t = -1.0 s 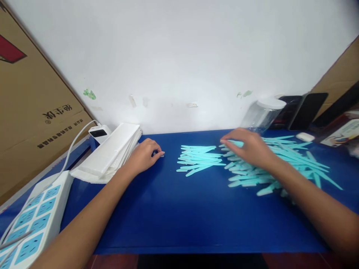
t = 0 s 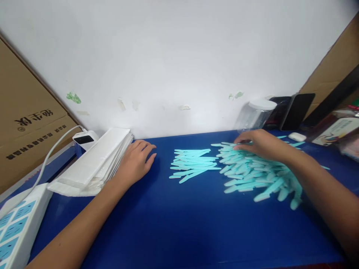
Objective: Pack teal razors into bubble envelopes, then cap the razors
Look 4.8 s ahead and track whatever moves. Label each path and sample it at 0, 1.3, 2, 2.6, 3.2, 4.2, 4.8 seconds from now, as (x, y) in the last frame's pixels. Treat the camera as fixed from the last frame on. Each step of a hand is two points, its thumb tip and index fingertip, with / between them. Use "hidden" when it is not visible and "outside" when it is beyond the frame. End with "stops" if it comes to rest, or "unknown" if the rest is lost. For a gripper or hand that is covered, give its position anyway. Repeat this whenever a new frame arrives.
small bunch of teal razors: (240, 145) (195, 172) (197, 166) (196, 167) (196, 170) hidden hidden
clear razor caps: hidden hidden (180, 161) (181, 163) (182, 165) (158, 145) (139, 150)
left hand: (155, 154)/(157, 149) (197, 177)/(199, 172) (183, 162)/(182, 162) (184, 162)/(183, 163) (184, 165)/(184, 166) (158, 142)/(156, 144) (142, 151)/(138, 154)
right hand: (234, 145)/(235, 147) (205, 178)/(191, 169) (207, 166)/(210, 177) (202, 172)/(198, 170) (201, 183)/(198, 183) unknown

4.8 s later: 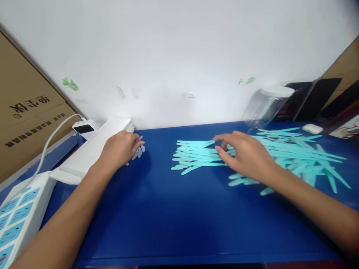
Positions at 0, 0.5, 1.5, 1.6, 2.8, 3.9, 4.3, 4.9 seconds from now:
clear razor cap: hidden hidden (156, 144) (145, 150) hidden hidden hidden hidden
small bunch of teal razors: hidden hidden hidden hidden (250, 126) (200, 167) (205, 158) (213, 152)
left hand: (143, 141)/(138, 145) (170, 152)/(170, 149) (153, 143)/(151, 147) (146, 144)/(141, 151) (158, 145)/(154, 148) (193, 166)/(185, 175) (184, 160)/(176, 171) (177, 152)/(165, 167)
right hand: (218, 147)/(214, 141) (224, 162)/(205, 138) (210, 154)/(206, 155) (208, 153)/(203, 151) (247, 129)/(248, 129) (204, 171)/(204, 175) (205, 165)/(216, 176) (208, 157)/(221, 169)

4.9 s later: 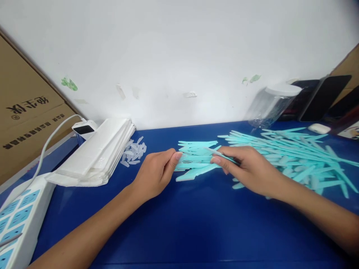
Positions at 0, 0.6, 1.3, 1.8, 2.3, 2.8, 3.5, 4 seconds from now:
small bunch of teal razors: (216, 154) (216, 161) (215, 157) (222, 151) (215, 168) (221, 161) (230, 151) (216, 174)
teal razor: (196, 173) (192, 168) (197, 174) (182, 159) (198, 180) (175, 159) (183, 168) (188, 175)
clear razor caps: hidden hidden (177, 152) (166, 143) (177, 153) (160, 140) (162, 139) (168, 148)
left hand: (179, 154)/(167, 169) (178, 146)/(169, 167) (178, 150)/(177, 160) (165, 134)/(165, 146) (176, 150)/(178, 156) (157, 135)/(159, 142) (160, 138)/(161, 144) (163, 145)/(166, 149)
right hand: (212, 159)/(225, 171) (207, 164)/(215, 169) (206, 161)/(211, 174) (213, 152)/(209, 153) (204, 178)/(226, 187) unknown

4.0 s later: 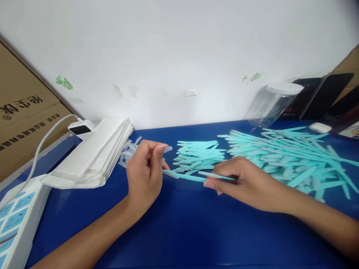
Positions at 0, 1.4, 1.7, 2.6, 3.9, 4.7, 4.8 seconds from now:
small bunch of teal razors: (217, 176) (221, 150) (199, 166) hidden hidden hidden hidden
small bunch of teal razors: hidden hidden hidden hidden (230, 131) (228, 145) (226, 147)
left hand: (162, 146)/(165, 150) (153, 144)/(144, 150) (187, 168)/(181, 164) (164, 150)/(162, 144) (176, 156)/(177, 147) (163, 141)/(160, 157) (158, 135)/(158, 153)
right hand: (204, 188)/(220, 199) (217, 155)/(212, 149) (215, 170)/(202, 170) (243, 137)/(246, 130) (237, 132)/(238, 135) (223, 151)/(222, 156) (221, 150)/(221, 156)

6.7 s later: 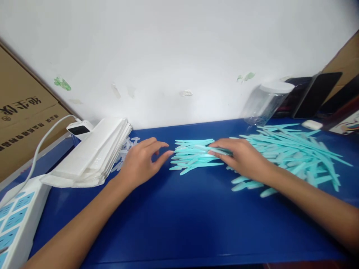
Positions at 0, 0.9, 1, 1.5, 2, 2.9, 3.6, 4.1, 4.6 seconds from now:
small bunch of teal razors: (212, 149) (213, 154) (216, 150) (225, 136) (223, 136) (230, 130) (219, 161) (217, 158) (209, 159)
teal razor: hidden (185, 154) (183, 147) (179, 136) (178, 132) (198, 156) hidden hidden hidden
left hand: (171, 152)/(169, 147) (178, 152)/(176, 162) (171, 146)/(171, 156) (161, 136)/(164, 147) (159, 136)/(162, 147) (181, 158)/(185, 162) (185, 168)/(194, 163) (184, 164)/(192, 149) (190, 164)/(192, 158)
right hand: (210, 153)/(207, 152) (211, 156)/(204, 153) (213, 153)/(207, 149) (221, 138)/(219, 140) (217, 144)/(219, 146) (223, 129)/(218, 140) (217, 163)/(210, 159) (219, 157)/(208, 156) (207, 167)/(206, 158)

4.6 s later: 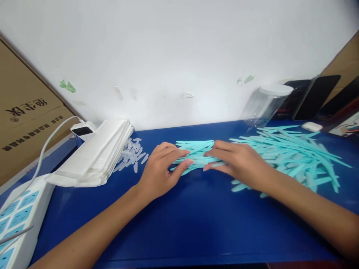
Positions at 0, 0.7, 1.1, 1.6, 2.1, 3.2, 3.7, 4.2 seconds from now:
clear razor cap: hidden (184, 157) (181, 154) (155, 140) (143, 147) hidden hidden hidden
left hand: (191, 164)/(193, 158) (187, 158)/(188, 161) (182, 154)/(184, 157) (154, 136)/(155, 138) (144, 145)/(142, 148) (162, 144)/(162, 142) (179, 158)/(176, 167) (145, 147)/(142, 152)
right hand: (207, 167)/(206, 158) (211, 162)/(210, 168) (215, 158)/(215, 166) (209, 155)/(208, 155) (223, 141)/(219, 136) (217, 149)/(208, 149) (210, 157)/(205, 160) (250, 131)/(255, 132)

